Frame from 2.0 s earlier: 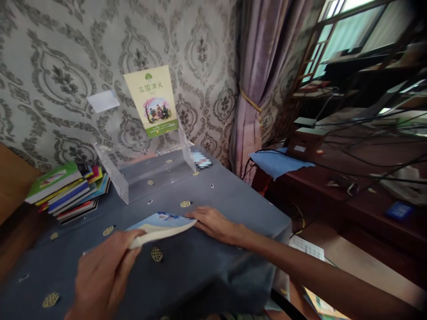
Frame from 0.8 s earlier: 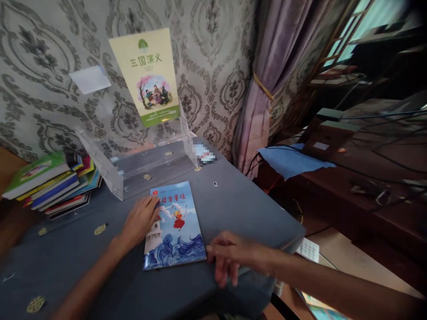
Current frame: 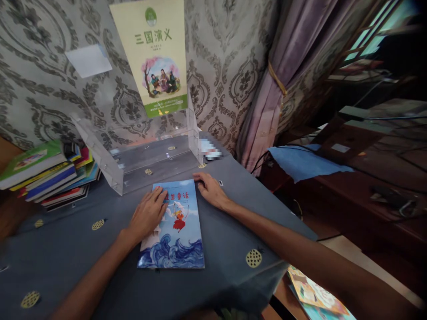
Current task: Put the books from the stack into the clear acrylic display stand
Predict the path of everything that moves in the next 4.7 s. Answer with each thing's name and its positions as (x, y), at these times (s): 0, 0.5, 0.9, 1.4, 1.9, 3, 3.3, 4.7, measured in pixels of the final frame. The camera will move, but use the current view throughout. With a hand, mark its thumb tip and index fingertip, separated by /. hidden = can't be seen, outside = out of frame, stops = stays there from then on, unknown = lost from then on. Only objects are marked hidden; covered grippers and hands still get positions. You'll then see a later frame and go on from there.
blue fairy tale book with wave cover: (173, 222) (164, 227) (166, 226) (167, 226) (165, 226) (179, 233) stops
left hand: (166, 202)/(167, 193) (195, 209)/(187, 203) (190, 203)/(187, 204) (190, 202)/(187, 204) (195, 205)/(188, 203) (158, 199)/(155, 197) (149, 207)/(153, 202) (177, 192)/(186, 185)
right hand: (200, 185)/(191, 176) (202, 186)/(191, 179) (204, 186)/(192, 178) (206, 184)/(195, 173) (204, 190)/(190, 185) (190, 190)/(181, 188) (191, 189)/(180, 185) (193, 189)/(178, 180)

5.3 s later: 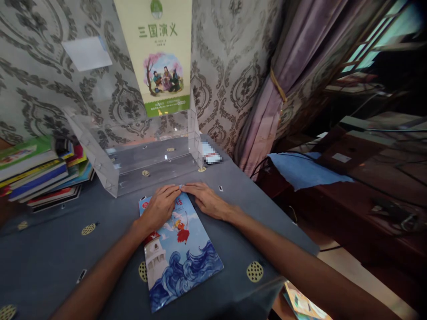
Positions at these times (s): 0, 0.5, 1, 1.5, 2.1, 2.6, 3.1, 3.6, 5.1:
blue fairy tale book with wave cover: (175, 244) (175, 244) (175, 244) (175, 244) (175, 244) (172, 236) (167, 221) stops
left hand: (174, 198)/(184, 192) (174, 198)/(184, 193) (176, 200)/(185, 196) (181, 211)/(189, 202) (184, 221)/(193, 211) (182, 218)/(192, 209) (177, 204)/(184, 195) (179, 192)/(181, 181) (183, 216)/(190, 208)
right hand: (196, 197)/(178, 190) (197, 200)/(180, 194) (201, 210)/(182, 205) (205, 217)/(186, 213) (211, 237)/(192, 228) (208, 268)/(193, 235) (198, 248)/(187, 221) (199, 248)/(188, 223) (205, 247)/(195, 242)

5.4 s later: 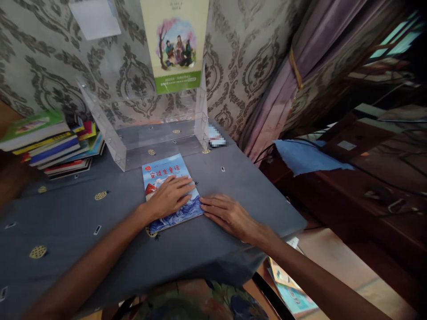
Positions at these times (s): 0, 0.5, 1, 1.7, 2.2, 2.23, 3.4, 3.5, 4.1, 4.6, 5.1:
left hand: (190, 196)/(196, 188) (192, 203)/(199, 194) (193, 203)/(197, 194) (194, 202)/(197, 192) (194, 202)/(198, 194) (194, 202)/(199, 194) (158, 179)/(158, 172) (160, 179)/(160, 171) (179, 169)/(184, 163) (178, 167)/(184, 162) (183, 167)/(186, 162)
right hand: (206, 213)/(197, 210) (207, 213)/(197, 212) (200, 192)/(190, 188) (180, 166)/(175, 161) (180, 167)/(174, 161) (180, 167)/(174, 161) (183, 173)/(177, 164) (182, 172)/(177, 164) (183, 170)/(181, 163) (184, 170)/(181, 166) (187, 178)/(182, 172)

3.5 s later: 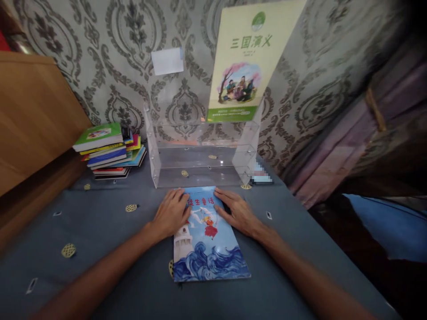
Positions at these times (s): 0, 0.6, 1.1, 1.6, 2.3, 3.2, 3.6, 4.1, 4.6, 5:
left hand: (189, 207)/(190, 198) (210, 200)/(217, 194) (211, 198)/(218, 194) (216, 200)/(219, 193) stops
right hand: (214, 205)/(209, 194) (215, 202)/(214, 194) (216, 203)/(213, 197) (220, 215)/(214, 205) (219, 216)/(214, 208) (219, 216)/(214, 212) (218, 221)/(212, 214) (221, 226)/(213, 219) (220, 228)/(211, 216) (228, 266)/(217, 239)

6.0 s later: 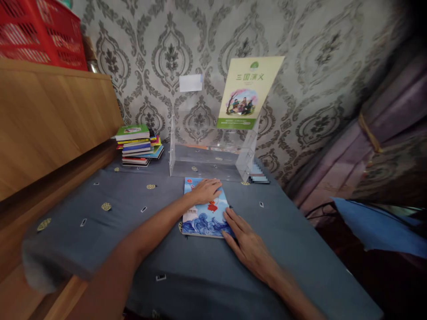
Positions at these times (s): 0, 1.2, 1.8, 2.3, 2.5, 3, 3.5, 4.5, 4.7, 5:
left hand: (220, 191)/(222, 186) (209, 183)/(219, 179) (208, 181)/(216, 179) (230, 213)/(224, 189) (231, 216)/(224, 190) (234, 227)/(233, 219) (231, 239)/(234, 222) (233, 237)/(235, 218) (211, 200)/(214, 196) (193, 182)/(196, 179)
right hand: (224, 233)/(220, 213) (222, 202)/(216, 192) (223, 187)/(215, 180) (222, 187)/(216, 180) (222, 187)/(215, 181) (223, 195)/(218, 185) (231, 208)/(222, 198) (220, 189)/(217, 181) stops

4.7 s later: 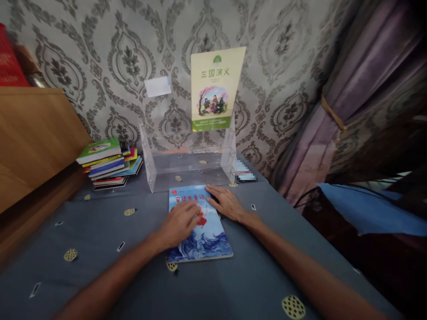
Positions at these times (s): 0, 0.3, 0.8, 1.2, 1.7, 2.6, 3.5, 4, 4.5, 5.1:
left hand: (198, 217)/(201, 210) (177, 197)/(180, 192) (176, 198)/(180, 193) (177, 198)/(181, 194) (203, 194)/(209, 191) (203, 194)/(209, 191) (203, 195)/(209, 191) (202, 195)/(210, 195) (206, 206)/(214, 204) (203, 213)/(216, 213)
right hand: (207, 198)/(203, 189) (208, 198)/(204, 189) (208, 198)/(204, 189) (210, 203)/(204, 192) (212, 211)/(206, 198) (214, 210)/(206, 206) (216, 220)/(208, 210) (218, 227)/(210, 218) (219, 226)/(209, 218) (223, 232)/(212, 225)

